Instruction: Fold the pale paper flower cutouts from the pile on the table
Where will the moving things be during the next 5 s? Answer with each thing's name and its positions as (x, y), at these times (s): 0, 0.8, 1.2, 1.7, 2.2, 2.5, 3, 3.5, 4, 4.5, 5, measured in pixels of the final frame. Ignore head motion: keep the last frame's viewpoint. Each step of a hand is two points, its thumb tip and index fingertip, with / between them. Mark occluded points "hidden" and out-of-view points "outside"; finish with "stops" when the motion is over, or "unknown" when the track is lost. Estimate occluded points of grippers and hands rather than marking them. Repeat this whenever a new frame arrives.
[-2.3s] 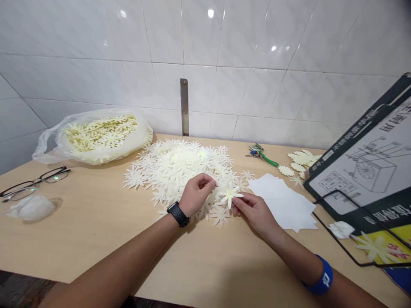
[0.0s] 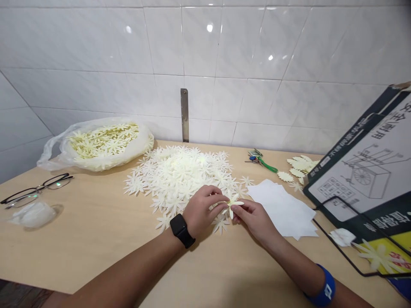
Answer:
left hand: (227, 205)/(231, 202) (215, 188)/(214, 191) (206, 186)/(202, 177) (230, 208)/(233, 207) (206, 183)/(206, 185) (214, 191)/(217, 193) (229, 207)/(233, 208) (226, 205)/(231, 207) (225, 199)/(224, 209) (206, 187)/(206, 180) (230, 209)/(233, 208)

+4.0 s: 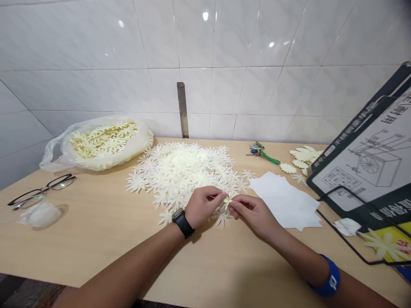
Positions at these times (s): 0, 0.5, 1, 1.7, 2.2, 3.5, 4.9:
left hand: (226, 193)/(226, 203) (207, 181)/(206, 174) (231, 202)/(234, 202) (232, 200)/(233, 204) (208, 180)/(206, 173) (218, 185)/(217, 189) (231, 200)/(232, 204)

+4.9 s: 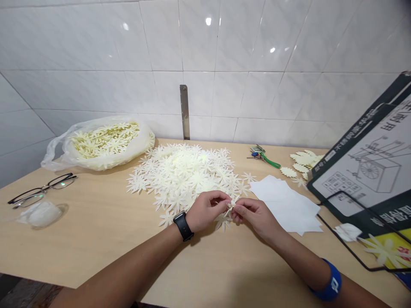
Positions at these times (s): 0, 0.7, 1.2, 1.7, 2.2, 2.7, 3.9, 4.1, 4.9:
left hand: (232, 203)/(233, 206) (226, 191)/(225, 196) (211, 182)/(210, 182) (202, 182)/(207, 173) (230, 202)/(235, 205) (218, 185)/(214, 187) (234, 205)/(238, 208) (228, 197)/(230, 201) (227, 197)/(231, 198)

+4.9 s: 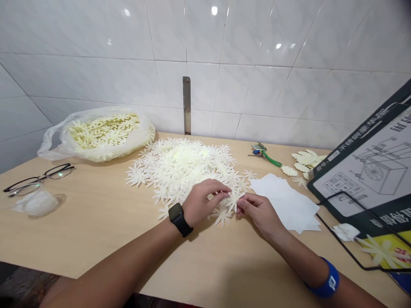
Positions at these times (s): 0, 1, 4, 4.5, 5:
left hand: (228, 193)/(232, 194) (213, 179)/(216, 173) (108, 141)/(106, 137) (100, 122)/(97, 119) (127, 118)/(127, 119)

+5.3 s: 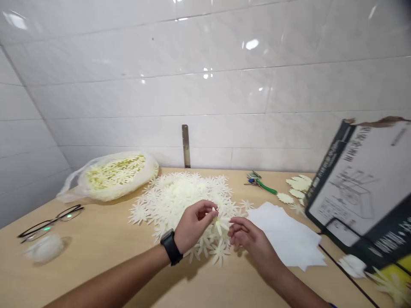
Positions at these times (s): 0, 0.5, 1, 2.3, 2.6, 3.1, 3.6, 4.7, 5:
stack of pale flower cutouts: (220, 222) (237, 230) (237, 237) (227, 237) (226, 239) (229, 229) (228, 232) (228, 221) (232, 230)
left hand: (214, 210)/(214, 209) (231, 229)/(235, 228) (229, 235)/(241, 228) (221, 231)/(238, 231) (224, 231)/(232, 222) (227, 229)/(229, 229) (225, 228)/(230, 232) (214, 214)/(214, 203) (230, 230)/(230, 230)
right hand: (233, 230)/(228, 225) (237, 232)/(231, 230) (238, 238)/(230, 239) (235, 226)/(230, 238) (230, 235)/(227, 244) (232, 234)/(227, 237) (230, 233)/(227, 237) (237, 225)/(234, 229) (233, 233)/(230, 235)

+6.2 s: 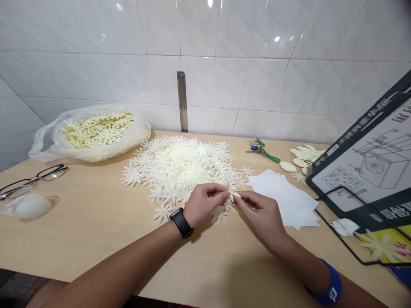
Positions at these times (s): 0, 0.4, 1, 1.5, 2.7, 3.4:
stack of pale flower cutouts: (232, 192) (233, 186) (249, 173) (235, 179) (233, 185) (232, 194)
left hand: (230, 195)/(230, 197) (233, 194)/(227, 197) (221, 182)/(214, 182) (212, 176)/(212, 180) (218, 178)/(213, 178) (231, 192)/(231, 192)
right hand: (236, 198)/(231, 198) (240, 189)/(236, 192) (256, 181)/(252, 183) (242, 187)/(239, 191) (241, 189)/(237, 193) (235, 195)/(231, 197)

